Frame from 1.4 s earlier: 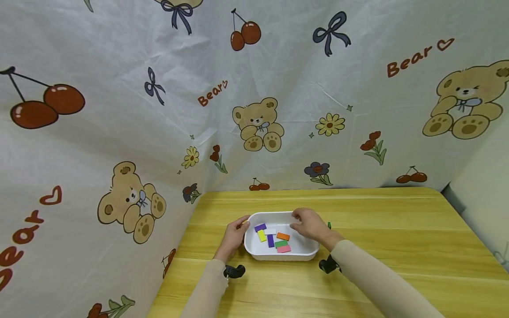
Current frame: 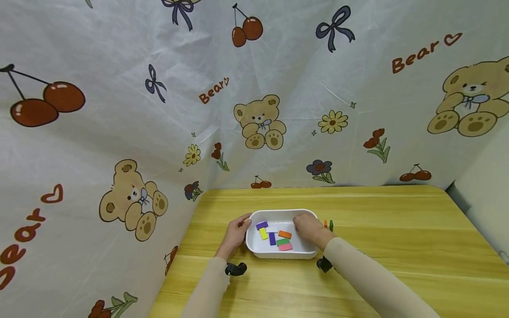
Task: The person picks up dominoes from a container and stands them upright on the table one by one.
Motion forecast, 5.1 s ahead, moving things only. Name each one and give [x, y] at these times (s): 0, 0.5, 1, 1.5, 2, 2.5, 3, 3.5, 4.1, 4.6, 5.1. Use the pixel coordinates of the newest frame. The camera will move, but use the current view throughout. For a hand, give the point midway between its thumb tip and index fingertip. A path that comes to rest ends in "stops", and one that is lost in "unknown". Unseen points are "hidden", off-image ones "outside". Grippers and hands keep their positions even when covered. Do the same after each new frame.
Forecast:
pink domino: hidden [296, 233] [295, 232] [294, 231] [293, 229] [293, 226] [293, 223] [295, 218] [305, 214] [318, 212] [327, 210]
right hand: [300, 229] [300, 235] [300, 237] [297, 236] [296, 232] [296, 230] [294, 227] [298, 223] [307, 219] [320, 216] [328, 214]

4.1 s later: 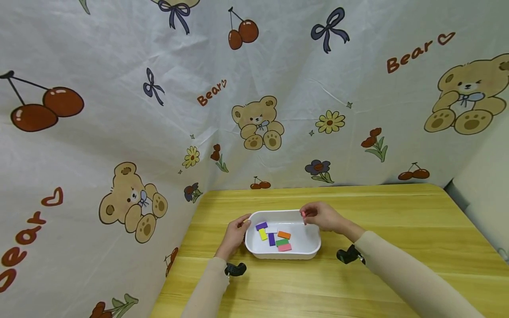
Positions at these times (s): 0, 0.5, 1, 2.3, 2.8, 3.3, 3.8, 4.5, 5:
pink domino: [303, 214] [317, 212] [325, 210] [338, 216] [336, 220] [336, 222] stops
right hand: [306, 219] [318, 215] [326, 213] [341, 219] [340, 222] [340, 224] [339, 226] [340, 221] [341, 217]

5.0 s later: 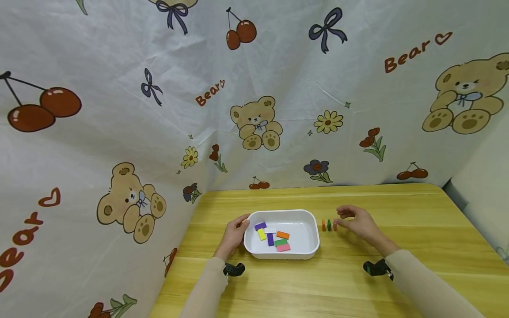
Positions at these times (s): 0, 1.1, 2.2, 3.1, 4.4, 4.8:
right hand: [340, 216] [323, 218] [298, 221] [286, 226] [283, 234] [283, 235]

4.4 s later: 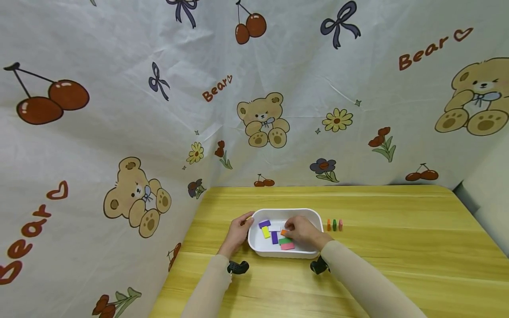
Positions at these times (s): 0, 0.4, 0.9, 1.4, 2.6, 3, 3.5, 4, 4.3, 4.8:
orange domino: [285, 233] [285, 233] [287, 231] [287, 231] [288, 225] [288, 223] [293, 221] [299, 216] [304, 215] [310, 216]
right hand: [288, 233] [288, 234] [289, 234] [291, 234] [290, 228] [291, 228] [295, 226] [301, 221] [306, 221] [313, 222]

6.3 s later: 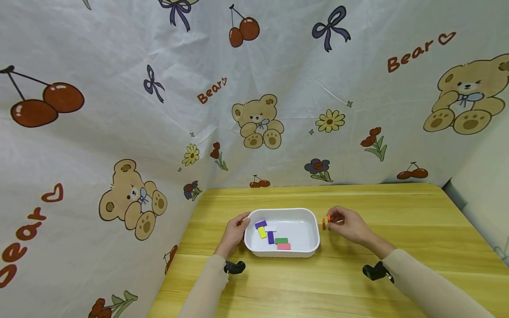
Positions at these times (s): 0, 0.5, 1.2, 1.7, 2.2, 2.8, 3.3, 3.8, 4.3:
orange domino: [329, 218] [337, 217] [343, 218] [342, 220] stops
right hand: [332, 222] [341, 220] [346, 220] [345, 223] [345, 224] [346, 226] [348, 227] [348, 230] [345, 233]

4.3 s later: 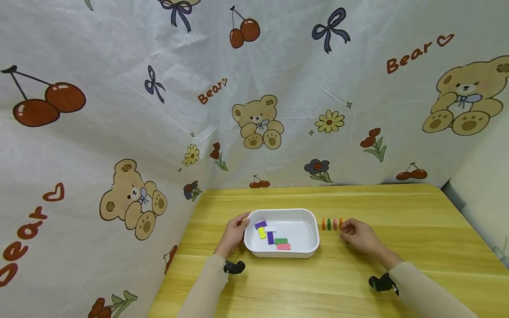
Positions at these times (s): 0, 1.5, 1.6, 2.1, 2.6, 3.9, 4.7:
right hand: [345, 233] [315, 229] [313, 228] [307, 228] [297, 229] [288, 231] [286, 238]

